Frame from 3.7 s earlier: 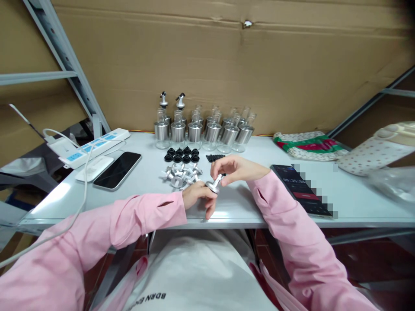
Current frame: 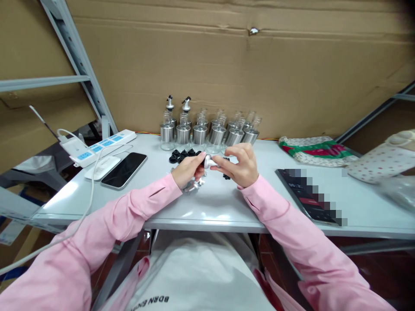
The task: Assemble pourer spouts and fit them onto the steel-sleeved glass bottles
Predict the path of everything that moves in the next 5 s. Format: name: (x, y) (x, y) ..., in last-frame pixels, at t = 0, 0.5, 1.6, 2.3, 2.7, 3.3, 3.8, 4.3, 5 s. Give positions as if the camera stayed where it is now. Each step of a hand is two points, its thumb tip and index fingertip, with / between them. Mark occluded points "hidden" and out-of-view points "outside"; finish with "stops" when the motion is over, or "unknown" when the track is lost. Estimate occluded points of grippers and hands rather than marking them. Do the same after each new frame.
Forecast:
silver pourer spout cover: (209, 162) (209, 161) (209, 160) (201, 158) (204, 160) (208, 156) (202, 152) (204, 154) (209, 156)
black ribbed pourer stopper: (203, 162) (202, 161) (203, 159) (195, 157) (198, 160) (201, 155) (195, 151) (198, 153) (203, 155)
left hand: (209, 149)/(203, 169) (208, 149)/(202, 167) (205, 159)/(201, 162) (194, 144)/(195, 163) (203, 148)/(198, 164) (204, 158)/(202, 158) (193, 147)/(193, 151) (197, 152)/(196, 153) (202, 157)/(201, 151)
right hand: (211, 166)/(214, 160) (210, 167)/(213, 160) (214, 158)/(214, 167) (204, 163)/(204, 155) (206, 166)/(206, 160) (213, 151)/(222, 168) (213, 147)/(217, 166) (204, 160)/(206, 154) (210, 148)/(220, 164)

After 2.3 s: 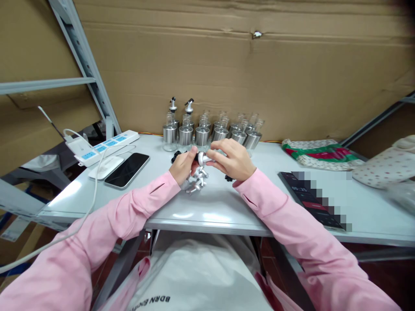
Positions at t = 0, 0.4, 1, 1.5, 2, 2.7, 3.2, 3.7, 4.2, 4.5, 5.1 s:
silver pourer spout cover: (203, 159) (206, 161) (211, 157) (205, 154) (207, 155) (212, 157) (214, 145) (211, 149) (209, 150) (208, 153) (198, 160)
black ribbed pourer stopper: (197, 158) (201, 161) (203, 157) (198, 152) (200, 155) (205, 156) (184, 141) (185, 152) hidden hidden hidden
left hand: (197, 145)/(197, 164) (205, 149)/(200, 165) (206, 159)/(204, 159) (195, 148)/(196, 152) (199, 153)/(199, 154) (204, 158)/(203, 152) (186, 142)/(181, 141) (186, 153)/(187, 150) (186, 153)/(191, 151) (185, 155)/(191, 154) (184, 156)/(192, 157)
right hand: (206, 164)/(207, 156) (208, 167)/(208, 161) (216, 152)/(224, 170) (216, 148)/(219, 167) (206, 161)/(208, 155) (213, 149)/(223, 165) (218, 147)/(215, 152) (215, 151)/(211, 149) (214, 153)/(212, 151) (214, 154)/(212, 152) (203, 163)/(203, 161)

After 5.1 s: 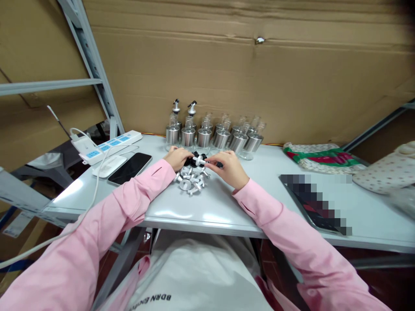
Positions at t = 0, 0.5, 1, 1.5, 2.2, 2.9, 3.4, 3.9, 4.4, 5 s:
steel-sleeved glass bottle: (191, 124) (191, 124) (191, 124) (191, 124) (191, 124) (191, 124) (191, 124) (192, 111) (239, 142) (225, 192)
silver pourer spout with black tip: (192, 110) (192, 110) (192, 110) (192, 110) (192, 110) (192, 110) (191, 109) (198, 87) (259, 87) (219, 148)
black pourer flip lever: (192, 104) (192, 104) (192, 104) (192, 104) (192, 104) (192, 104) (191, 101) (199, 81) (276, 64) (221, 136)
left hand: (186, 157)/(194, 158) (193, 158)/(197, 151) (196, 192)/(204, 164) (196, 185)/(201, 164) (196, 186)/(201, 165) (241, 251)/(254, 219) (237, 249)/(251, 218) (236, 248)/(252, 219) (232, 201)/(228, 173) (233, 218)/(238, 202)
right hand: (205, 164)/(205, 163) (205, 166)/(203, 164) (202, 168)/(199, 167) (207, 160)/(202, 160) (209, 160)/(204, 163) (226, 141)/(221, 143) (196, 104)/(194, 98) (192, 93)/(202, 75) (272, 77)/(252, 81) (223, 146)/(213, 145)

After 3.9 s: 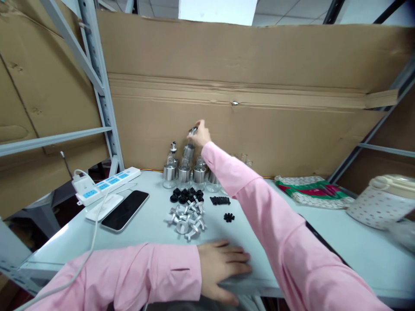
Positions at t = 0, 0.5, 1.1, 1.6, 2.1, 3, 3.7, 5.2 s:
steel-sleeved glass bottle: (188, 153) (224, 195) (221, 237) (221, 238) (222, 238) (223, 233) (222, 234) (186, 172)
silver pourer spout with black tip: (193, 133) (235, 148) (211, 191) (212, 196) (212, 191) (261, 177) (232, 202) (192, 154)
black pourer flip lever: (193, 129) (242, 138) (212, 182) (214, 187) (213, 181) (272, 172) (225, 195) (189, 149)
left hand: outside/(255, 268) (230, 246)/(225, 211) (233, 268)/(237, 247) (234, 270)/(237, 246) (234, 272)/(240, 249) (234, 271)/(238, 252) (235, 269)/(238, 251) (232, 253)/(237, 239)
right hand: (188, 137)/(195, 124) (243, 141)/(231, 141) (215, 190)/(206, 188) (213, 195)/(204, 193) (216, 188)/(204, 191) (245, 172)/(251, 170) (220, 210)/(224, 205) (187, 157)/(188, 157)

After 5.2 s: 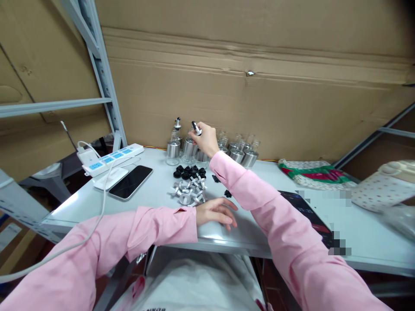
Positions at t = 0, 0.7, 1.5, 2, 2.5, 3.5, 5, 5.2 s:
silver pourer spout with black tip: (198, 130) (193, 135) (211, 181) (211, 193) (216, 199) (219, 201) (219, 206) (218, 207)
black pourer flip lever: (195, 125) (190, 131) (208, 178) (215, 185) (221, 191) (221, 196) (234, 178) (233, 177)
left hand: (232, 222)/(237, 211) (231, 224)/(236, 212) (232, 212)/(226, 207) (228, 206)/(217, 207) (235, 215)/(210, 213) (236, 216)/(227, 213) (239, 222)/(225, 217) (237, 222)/(225, 217)
right hand: (192, 134)/(193, 134) (189, 139)/(189, 139) (207, 182)/(211, 190) (207, 193)/(222, 194) (211, 207)/(220, 192) (209, 210)/(228, 195) (234, 179)/(242, 186) (237, 177)/(240, 183)

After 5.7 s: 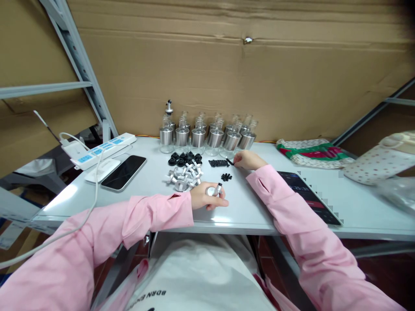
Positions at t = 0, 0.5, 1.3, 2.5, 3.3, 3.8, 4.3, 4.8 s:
right hand: (237, 166)/(234, 164) (240, 165)/(236, 165) (232, 168)/(226, 164) (220, 165)/(220, 165) (212, 167)/(211, 166) (216, 162)/(213, 163) (218, 165)/(216, 165) (226, 162)/(224, 161)

